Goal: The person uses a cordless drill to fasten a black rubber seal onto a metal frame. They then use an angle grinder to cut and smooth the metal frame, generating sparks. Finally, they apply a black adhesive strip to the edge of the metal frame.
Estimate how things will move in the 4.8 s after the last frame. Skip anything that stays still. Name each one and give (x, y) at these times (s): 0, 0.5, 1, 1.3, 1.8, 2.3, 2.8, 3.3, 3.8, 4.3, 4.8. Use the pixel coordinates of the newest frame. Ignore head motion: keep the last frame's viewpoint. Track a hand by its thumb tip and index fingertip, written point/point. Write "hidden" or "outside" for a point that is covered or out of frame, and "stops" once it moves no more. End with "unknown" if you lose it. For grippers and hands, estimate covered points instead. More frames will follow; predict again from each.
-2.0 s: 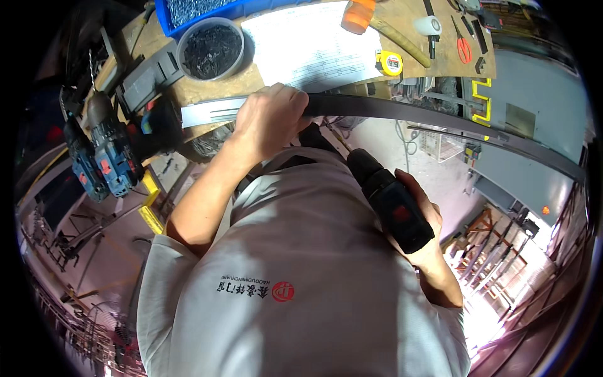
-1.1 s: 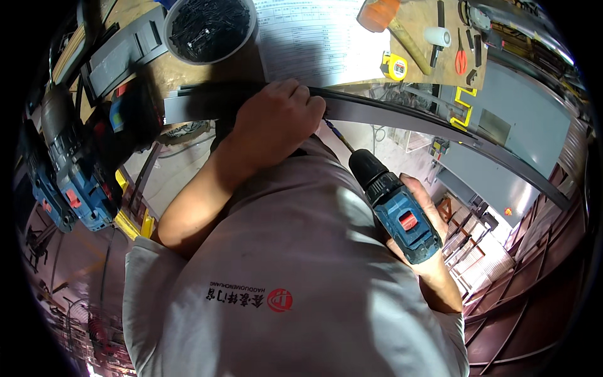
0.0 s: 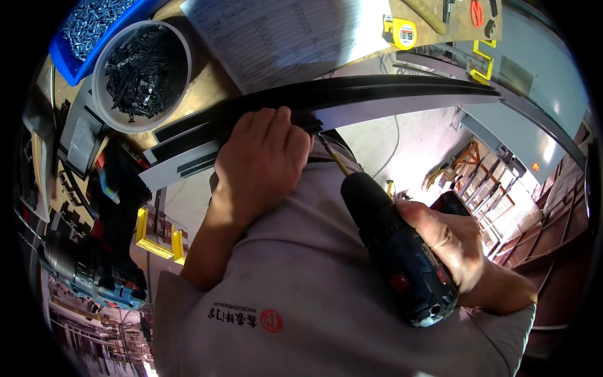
blue and black cordless drill with gold bit: (399, 250) (400, 251) (400, 250) (398, 246) (399, 240) (436, 214) (456, 193) (459, 191) (462, 192) (467, 198) (459, 213)
long gray metal frame profile: (334, 104) (334, 106) (334, 108) (333, 109) (336, 96) (336, 85) (379, 77) stops
left hand: (308, 139)/(288, 135) (310, 140)/(290, 136) (309, 140)/(289, 137) (309, 139)/(290, 137) (303, 138)/(289, 133) (290, 139)/(277, 120) unknown
right hand: (393, 253)/(397, 201) (391, 247)/(401, 198) (401, 234)/(397, 201) (401, 230)/(394, 200) (402, 242)/(400, 186) (432, 229)/(447, 186) (446, 216)/(466, 173) (450, 209)/(470, 172) (450, 204)/(478, 172) (456, 200)/(485, 179) (450, 217)/(472, 193)

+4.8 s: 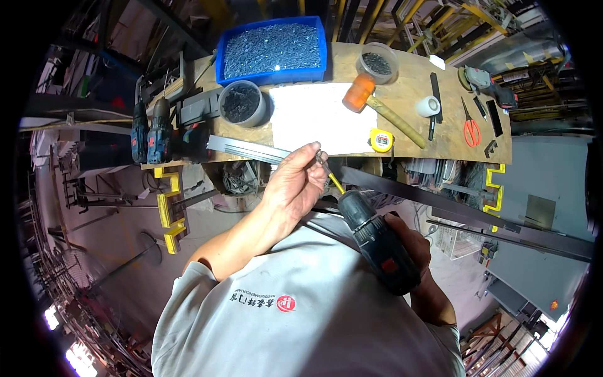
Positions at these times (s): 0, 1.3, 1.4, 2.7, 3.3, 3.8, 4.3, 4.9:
blue and black cordless drill with gold bit: (379, 243) (277, 192) (277, 190) (238, 187) (209, 173) (209, 170) (205, 168) (203, 160)
long gray metal frame profile: (372, 183) (380, 164) (382, 163) (394, 176) (396, 175) (391, 183) (397, 187) (397, 187)
small silver screw: (320, 159) (241, 156) (242, 155) (235, 158) (225, 153) (226, 153) hidden hidden
left hand: (313, 145)/(314, 145) (295, 165)/(294, 162) (297, 166)/(296, 162) (299, 170)/(294, 169) (301, 173)/(299, 170) (294, 170)/(290, 169) stops
right hand: (374, 252)/(386, 215) (279, 223)/(272, 162) (280, 221)/(272, 161) (243, 213)/(238, 157) (212, 189)/(220, 150) (213, 189)/(218, 145) (213, 183)/(215, 142) (209, 178)/(213, 137)

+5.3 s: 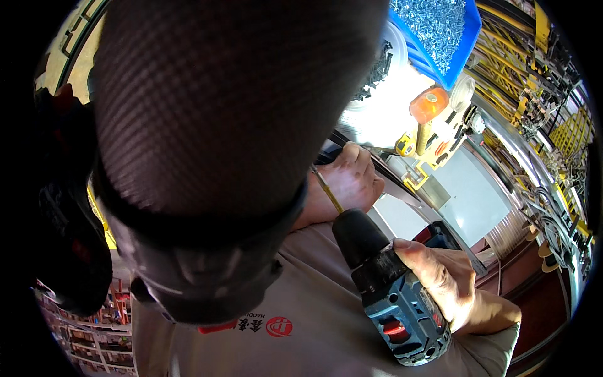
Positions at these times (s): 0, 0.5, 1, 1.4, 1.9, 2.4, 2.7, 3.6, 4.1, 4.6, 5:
blue and black cordless drill with gold bit: (392, 290) (380, 290) (384, 292) (410, 342) (495, 261) (505, 150) (487, 124) (490, 133) stops
long gray metal frame profile: (386, 178) (386, 176) (388, 175) (293, 119) (395, 191) (383, 176) (371, 169) (378, 167) (377, 162) (384, 174) (379, 169)
left hand: (362, 186)/(356, 182) (361, 186)/(357, 180) (362, 190)/(359, 180) (355, 169)/(356, 157) (335, 171)/(348, 163) (333, 172)/(349, 164) (336, 170)/(351, 160) (364, 176)/(382, 170) (365, 167)/(373, 163) (362, 167)/(371, 161) (355, 169)/(368, 160)
right hand: (388, 296)/(400, 239) (388, 293)/(389, 240) (377, 297)/(388, 233) (401, 297)/(417, 250) (471, 235)/(485, 226) (485, 119)/(506, 128) (467, 99)/(484, 102) (394, 198)/(412, 190) (397, 190)/(408, 183) (416, 132)/(424, 123) (423, 132)/(428, 124)

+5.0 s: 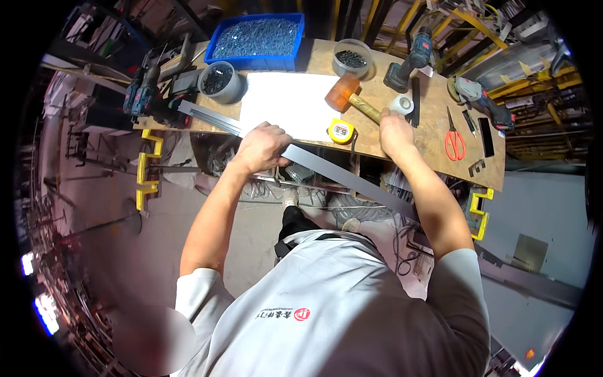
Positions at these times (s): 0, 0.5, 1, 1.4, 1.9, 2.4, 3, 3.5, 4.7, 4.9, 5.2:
long gray metal frame profile: (325, 169) (327, 174) (327, 181) (327, 180) (302, 172) (344, 186) (400, 211) (402, 218) (447, 227) stops
gray and blue angle grinder: (481, 100) (481, 100) (481, 100) (481, 100) (481, 100) (481, 100) (481, 100) (471, 96) (470, 306) (476, 302) (481, 296)
left hand: (284, 164)/(283, 147) (282, 170)/(279, 151) (286, 164)/(283, 156) (286, 170)/(285, 153) (338, 174)/(333, 170) (355, 196)/(358, 177) (385, 218)/(396, 190) (393, 227)/(399, 207) (439, 231)/(448, 216) (441, 234)/(446, 219) (439, 233)/(447, 222)
right hand: (385, 126)/(386, 115) (402, 225)/(412, 198) (414, 228)/(416, 212) (411, 227)/(414, 209) (411, 228)/(415, 207) (412, 222)/(413, 205) (483, 137)/(494, 122) (477, 98)/(474, 90) (478, 314)/(465, 305) (482, 306)/(471, 301) (486, 299)/(476, 296)

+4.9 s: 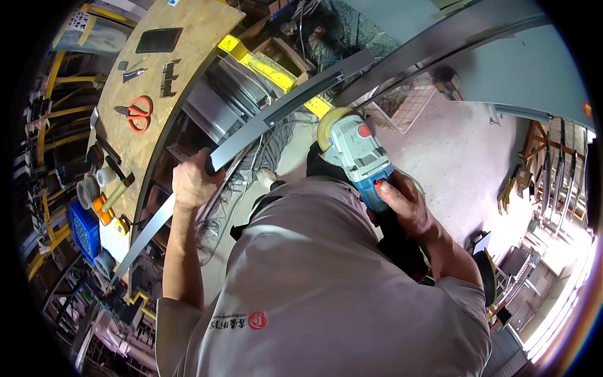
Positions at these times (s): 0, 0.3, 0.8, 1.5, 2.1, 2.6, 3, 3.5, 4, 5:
long gray metal frame profile: (226, 152) (225, 157) (222, 161) stops
gray and blue angle grinder: (372, 179) (381, 153) (379, 145) (380, 141) stops
left hand: (223, 171)/(209, 155) (218, 175)/(208, 160) (215, 177)/(206, 160) stops
right hand: (384, 184)/(366, 180) (391, 153)/(375, 160) (387, 145)/(375, 152) (386, 142)/(375, 146) (386, 140)/(376, 145) stops

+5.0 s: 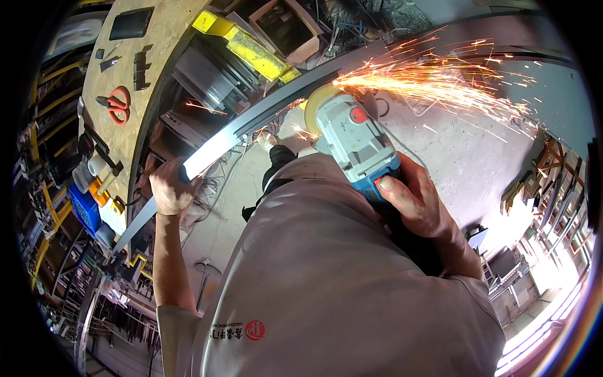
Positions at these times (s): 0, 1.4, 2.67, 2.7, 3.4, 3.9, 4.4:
right hand: (381, 178)/(371, 168) (385, 177)/(377, 168) (394, 183)/(377, 169) (393, 183)/(377, 169) (386, 175)/(375, 167) stops

